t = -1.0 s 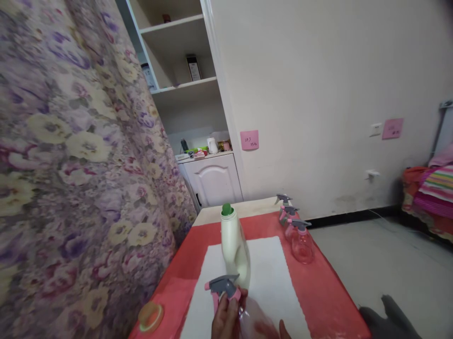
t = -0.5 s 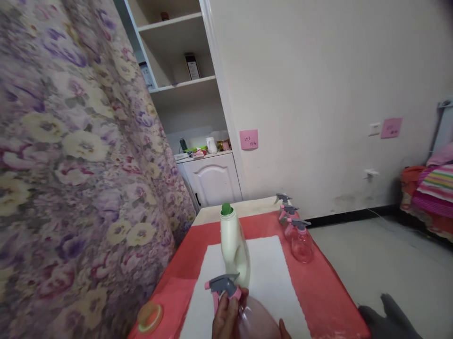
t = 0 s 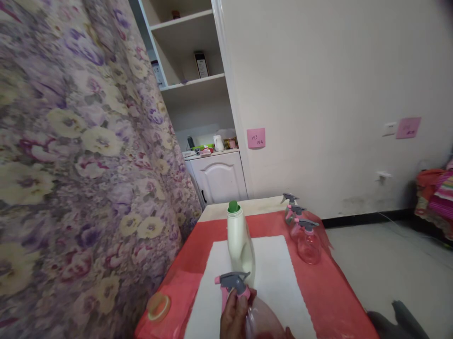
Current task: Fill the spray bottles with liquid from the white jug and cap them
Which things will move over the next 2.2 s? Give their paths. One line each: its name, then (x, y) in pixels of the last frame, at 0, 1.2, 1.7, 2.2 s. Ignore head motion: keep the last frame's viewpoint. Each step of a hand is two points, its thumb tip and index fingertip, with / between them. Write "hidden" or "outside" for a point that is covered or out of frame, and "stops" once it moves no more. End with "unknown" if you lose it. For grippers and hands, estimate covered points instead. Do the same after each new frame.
pink spray bottle with grey trigger: (259, 318) hidden (201, 278) (199, 230)

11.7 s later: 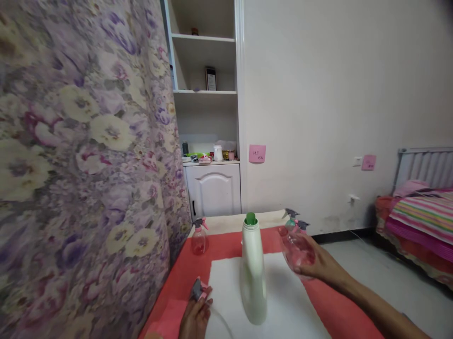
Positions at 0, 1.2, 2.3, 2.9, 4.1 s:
clear pink spray bottle body: (298, 252) (270, 213) (270, 210) (268, 210) (267, 207)
left hand: (205, 299)/(202, 289) (208, 306)/(205, 300) stops
right hand: (295, 263)/(290, 236) (280, 224)/(268, 203) (280, 219)/(267, 200) (280, 216)/(265, 200) (282, 206)/(263, 199)

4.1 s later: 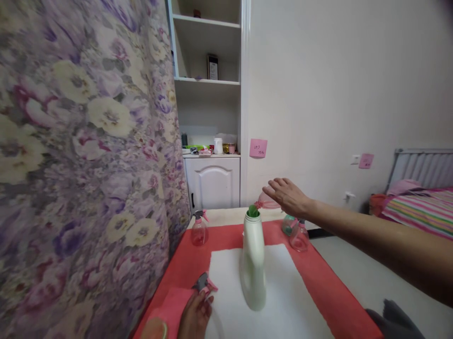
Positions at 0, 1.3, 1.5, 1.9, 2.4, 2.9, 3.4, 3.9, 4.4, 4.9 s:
clear pink spray bottle body: (270, 200) (259, 201) (260, 202) (265, 203) (290, 309) (286, 331) outside outside outside outside
grey and pink spray head with tube: (204, 283) (204, 283) (204, 283) (205, 282) (203, 272) (220, 265) (265, 293) (267, 306) (269, 308) (267, 312)
left hand: (206, 294)/(204, 288) (207, 293)/(204, 287) (207, 292)/(204, 288) (208, 292)/(206, 285) (207, 283)/(204, 276) (231, 279)/(221, 266) (285, 306)/(268, 296) (288, 324)/(273, 312) (291, 331)/(275, 318) (287, 335)/(276, 324)
right hand: (284, 199)/(265, 192) (260, 198)/(253, 198) (263, 198)/(254, 196) (274, 201)/(258, 196) outside/(287, 285) outside/(282, 302) outside/(282, 306) outside/(281, 326) outside/(278, 331) outside/(280, 333)

